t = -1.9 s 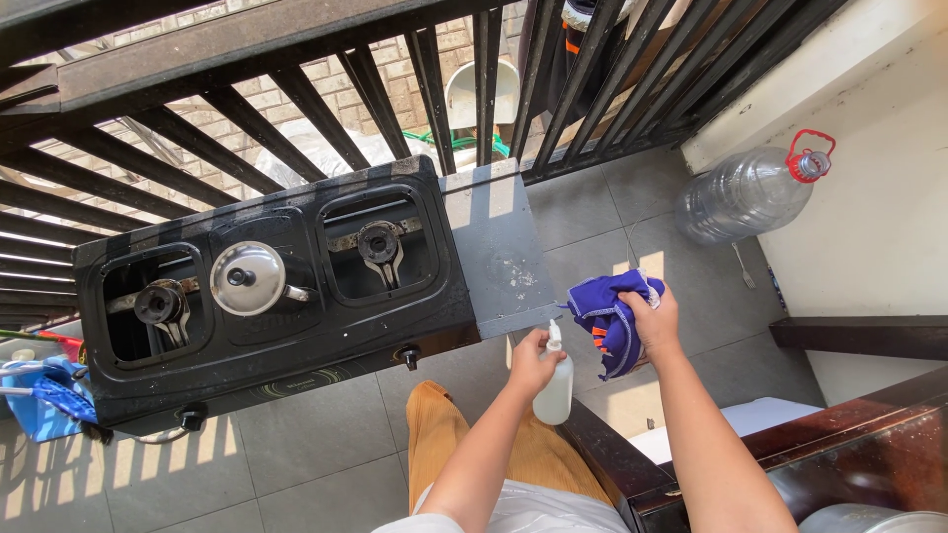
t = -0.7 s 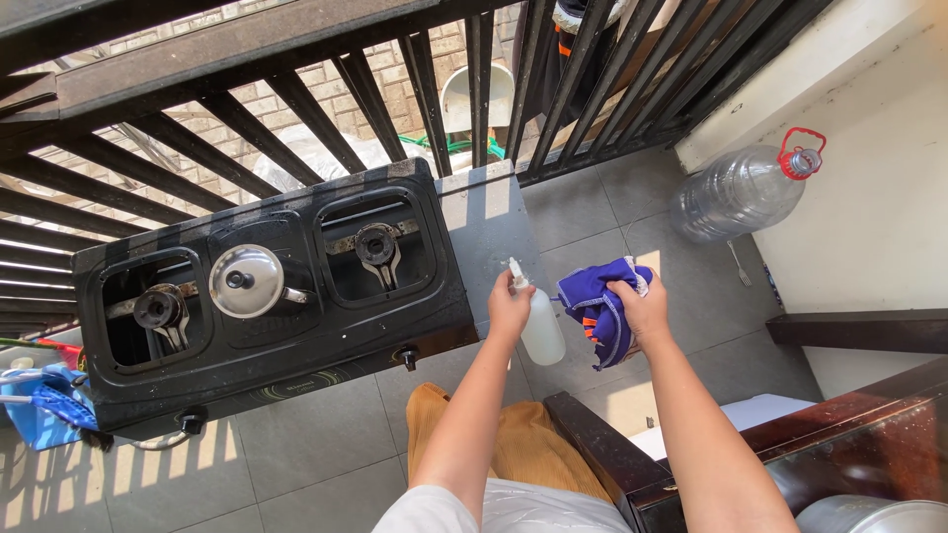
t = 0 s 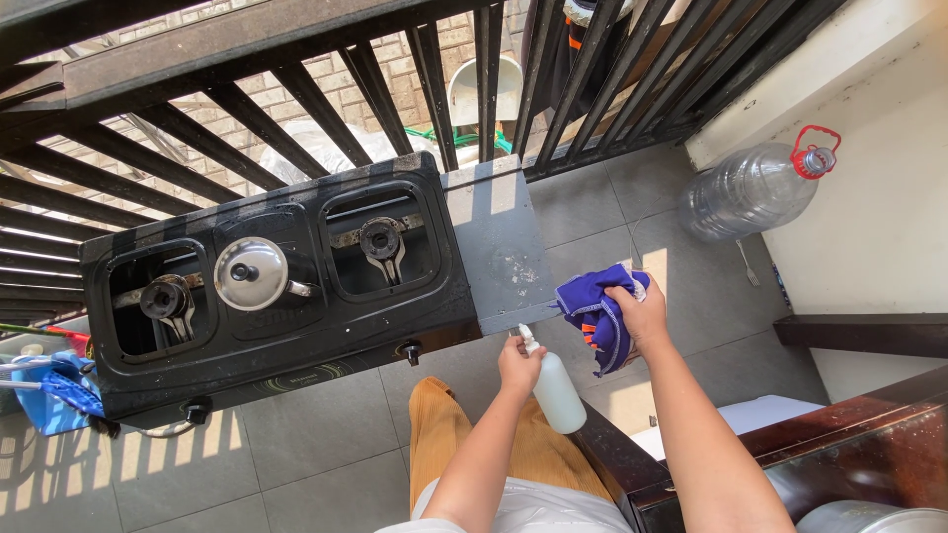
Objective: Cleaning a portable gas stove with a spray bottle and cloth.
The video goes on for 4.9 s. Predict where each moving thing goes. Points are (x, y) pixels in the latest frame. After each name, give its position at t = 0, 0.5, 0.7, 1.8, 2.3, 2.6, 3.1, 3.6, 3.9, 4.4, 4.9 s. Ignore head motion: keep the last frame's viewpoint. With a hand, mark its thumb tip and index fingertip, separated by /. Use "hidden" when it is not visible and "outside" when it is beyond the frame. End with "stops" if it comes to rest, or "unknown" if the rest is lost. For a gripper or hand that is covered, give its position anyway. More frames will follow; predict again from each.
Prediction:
white spray bottle: (554, 388) (572, 391) (553, 379) (500, 339) (496, 334) (486, 315) (481, 298) (471, 300) (477, 297) (487, 300) (477, 284)
purple patterned cloth: (598, 312) (608, 314) (607, 317) (533, 287) (527, 285) (499, 237) (560, 215) (508, 255) (539, 224) (507, 229) (495, 197)
left hand: (543, 349)/(527, 340) (573, 354)/(559, 335) (548, 345)/(533, 331) (503, 342)/(480, 318) (493, 330)/(472, 306) (477, 314)/(454, 292) (469, 291)/(444, 272) (457, 299)/(430, 278) (468, 299)/(441, 277) (479, 298)/(453, 278) (456, 283)/(431, 265)
right hand: (609, 287)/(618, 275) (617, 289)/(627, 279) (617, 294)/(628, 285) (524, 301)/(521, 284) (509, 322)/(490, 309) (480, 269)/(456, 248) (556, 199)/(560, 182) (489, 294)/(479, 275) (546, 192)/(547, 182) (489, 245)/(491, 230) (480, 221)/(478, 189)

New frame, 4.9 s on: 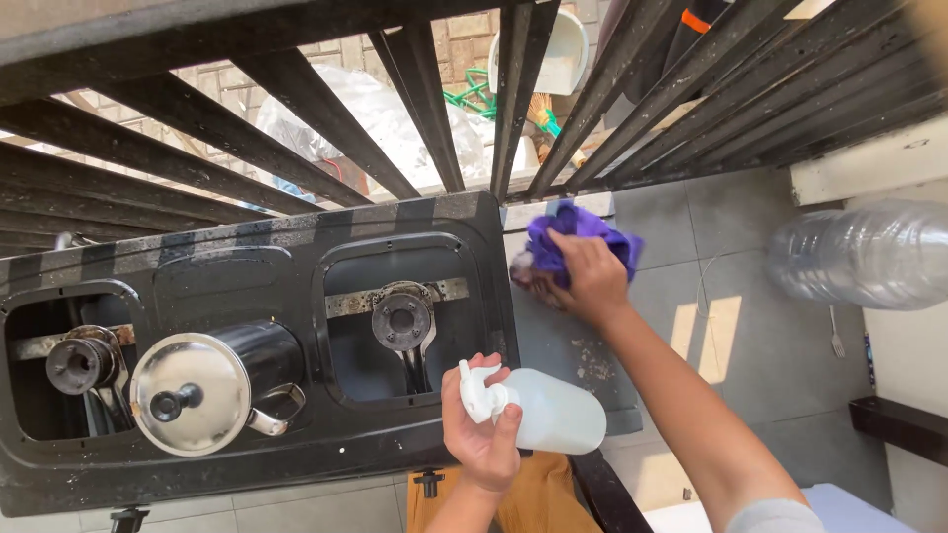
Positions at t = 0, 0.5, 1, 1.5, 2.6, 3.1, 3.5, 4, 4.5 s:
white spray bottle: (544, 410) (537, 380) (532, 379) (523, 389) (533, 416) (551, 419) (551, 428) (634, 460) (705, 360)
purple patterned cloth: (575, 246) (648, 249) (572, 225) (553, 281) (552, 272) (578, 238) (587, 298) (643, 363) (737, 449)
left hand: (512, 405)/(475, 360) (514, 373)/(481, 330) (510, 375)/(474, 331) (479, 370)/(452, 331) (488, 388)/(467, 348) (511, 392)/(486, 350) (513, 399)/(490, 358) (629, 424)/(606, 390) (723, 366)/(693, 331)
right hand: (545, 273)/(553, 233) (642, 245)/(649, 214) (550, 245)/(547, 223) (524, 328)/(518, 294) (552, 288)/(550, 255) (584, 243)/(595, 217) (581, 314)/(570, 289) (643, 375)/(651, 327) (692, 428)/(705, 370)

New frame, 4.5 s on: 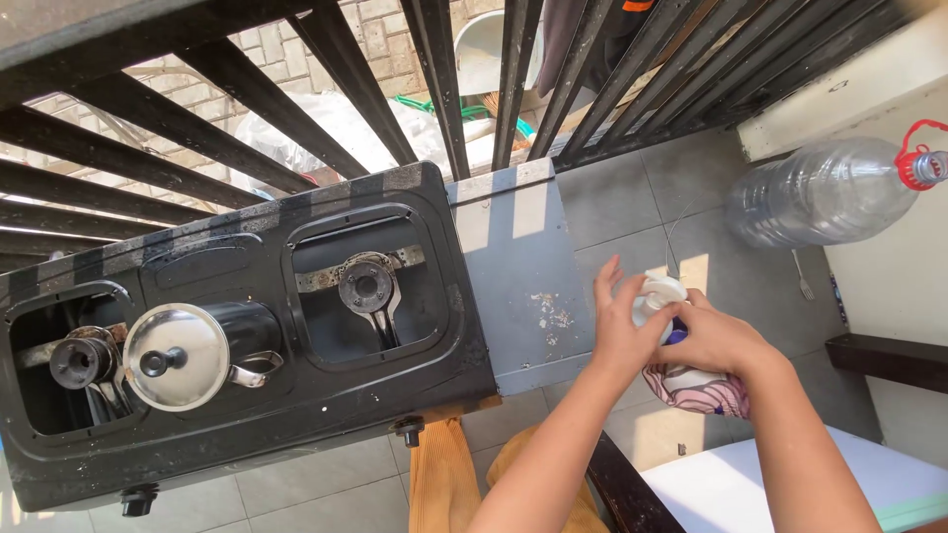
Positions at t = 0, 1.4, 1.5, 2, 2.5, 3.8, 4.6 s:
white spray bottle: (656, 303) (633, 242) (608, 241) (494, 190) (613, 182) (589, 320) (290, 485)
purple patterned cloth: (693, 381) (648, 325) (622, 326) (494, 296) (589, 306) (687, 439) outside
steel mug with lid: (190, 354) (190, 354) (190, 354) (190, 341) (285, 296) hidden (554, 326)
left hand: (670, 305)/(641, 278) (586, 370)/(543, 342) (565, 365)/(532, 318) (308, 327)/(298, 337) (374, 309)/(382, 309) (645, 350)/(567, 277) (313, 472)/(287, 409)
right hand: (651, 366)/(662, 316) (612, 275)/(659, 252) (584, 278)/(636, 247) (455, 234)/(525, 206) (567, 222)/(650, 195) (575, 366)/(620, 282) outside/(294, 471)

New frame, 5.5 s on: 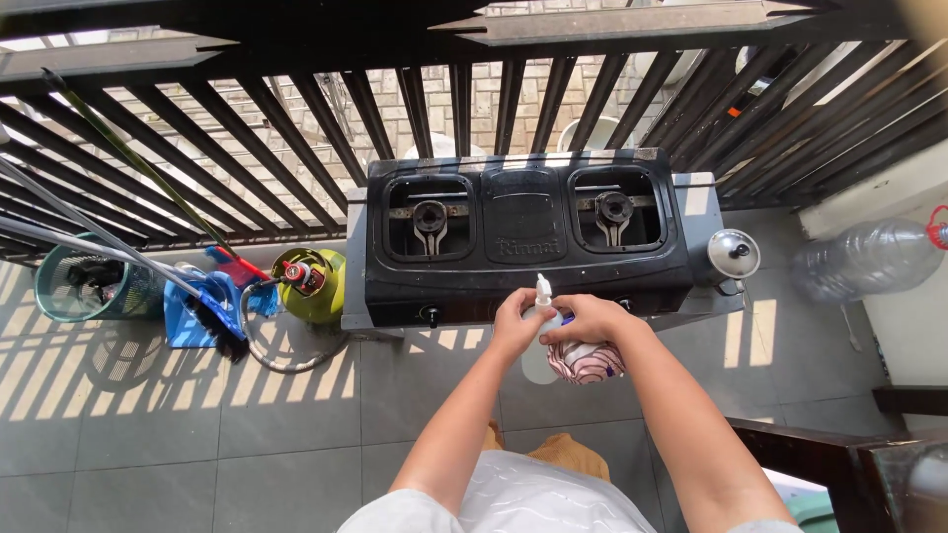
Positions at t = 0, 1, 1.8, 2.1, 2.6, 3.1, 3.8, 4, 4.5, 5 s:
white spray bottle: (541, 338) (533, 336) (555, 336) (557, 357) (594, 358) (620, 361) (621, 377) (617, 359) (637, 314) (661, 267)
purple patterned cloth: (585, 358) (572, 364) (587, 376) (590, 389) (625, 400) (651, 403) (659, 415) (652, 395) (681, 343) (711, 281)
left hand: (553, 313)/(544, 296) (544, 326)/(539, 300) (564, 335)/(562, 306) (572, 345)/(573, 318) (609, 351)/(611, 331) (633, 354)/(641, 335) (645, 368)/(644, 342) (640, 351)/(640, 330) (669, 297)/(672, 273) (689, 240)/(684, 225)
right hand: (543, 346)/(550, 310) (535, 352)/(545, 312) (553, 358)/(565, 320) (559, 368)/(574, 338) (597, 373)/(612, 347) (624, 375)/(639, 349) (633, 387)/(651, 360) (627, 369)/(644, 344) (655, 314)/(666, 300) (679, 259)/(688, 246)

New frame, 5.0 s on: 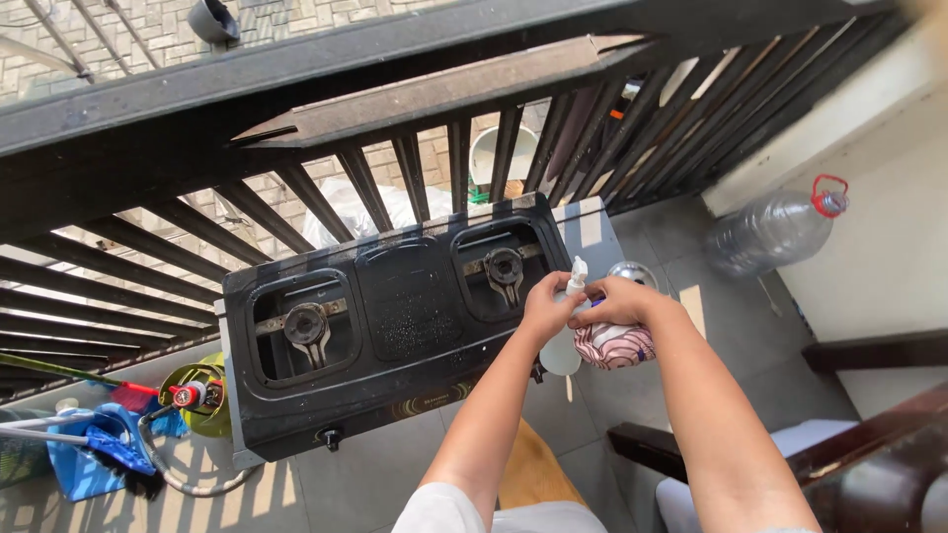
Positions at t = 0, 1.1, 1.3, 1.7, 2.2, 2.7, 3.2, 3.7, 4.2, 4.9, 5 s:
white spray bottle: (563, 333) (522, 300) (510, 309) (484, 322) (455, 392) (478, 406) (476, 423) (454, 479) (361, 502) (328, 511) (329, 510)
purple patterned cloth: (613, 342) (566, 284) (555, 292) (524, 302) (499, 367) (525, 384) (522, 402) (494, 456) (409, 519) outside outside
left hand: (584, 298)/(577, 279) (526, 255)/(512, 244) (514, 263)/(502, 252) (480, 279)/(468, 267) (453, 346)/(438, 328) (477, 357)/(461, 343) (473, 378)/(447, 360) (450, 429)/(434, 415) (379, 489)/(367, 467) (339, 510)/(329, 486) (337, 513)/(328, 490)
right hand: (575, 328)/(585, 303) (527, 282)/(532, 270) (515, 290)/(520, 277) (483, 308)/(487, 290) (460, 384)/(456, 349) (483, 403)/(480, 364) (483, 427)/(477, 382) (458, 488)/(454, 440) outside/(366, 490) outside/(322, 505) outside/(326, 503)

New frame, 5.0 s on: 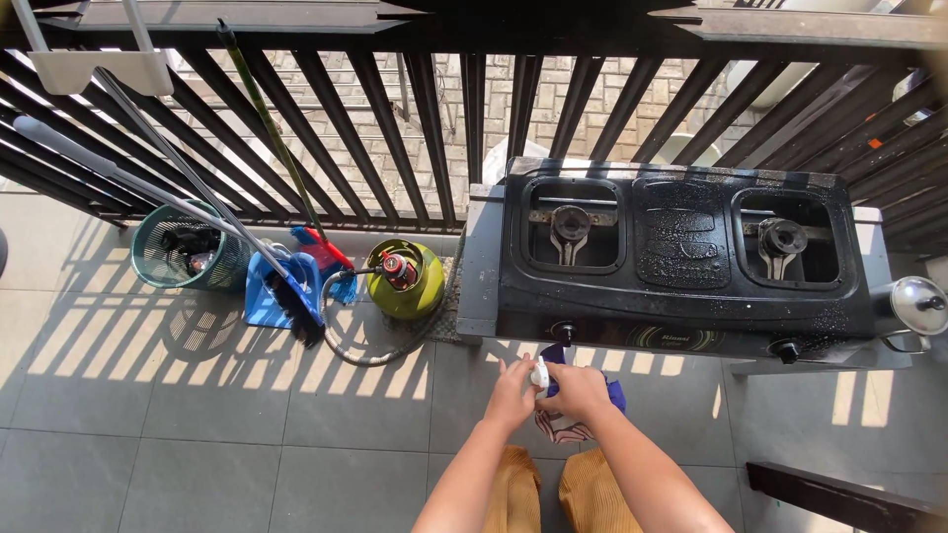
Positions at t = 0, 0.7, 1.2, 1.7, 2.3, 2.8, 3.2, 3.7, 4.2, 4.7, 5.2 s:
white spray bottle: (539, 381) (527, 388) (516, 381) (519, 379) (512, 395) (518, 376) (522, 370) (528, 367) (550, 367) (586, 364) (640, 374)
purple patterned cloth: (573, 413) (567, 429) (564, 421) (564, 421) (546, 434) (551, 413) (551, 408) (557, 407) (578, 407) (614, 406) (696, 402)
left hand: (538, 388)/(537, 364) (541, 408)/(530, 353) (461, 384)/(484, 378) (484, 378)/(492, 378) (503, 377)/(519, 383) (511, 360)/(529, 367) (512, 355)/(529, 359) (517, 353)/(537, 356) (539, 352)/(556, 356) (569, 345)/(589, 360) (632, 365)/(636, 339)
right hand: (536, 404)/(540, 373) (531, 389)/(541, 363) (541, 376)/(546, 350) (536, 383)/(541, 350) (512, 406)/(520, 380) (522, 384)/(525, 356) (526, 373)/(530, 348) (532, 368)/(540, 346) (550, 368)/(558, 344) (589, 365)/(595, 342) (660, 361)/(656, 343)

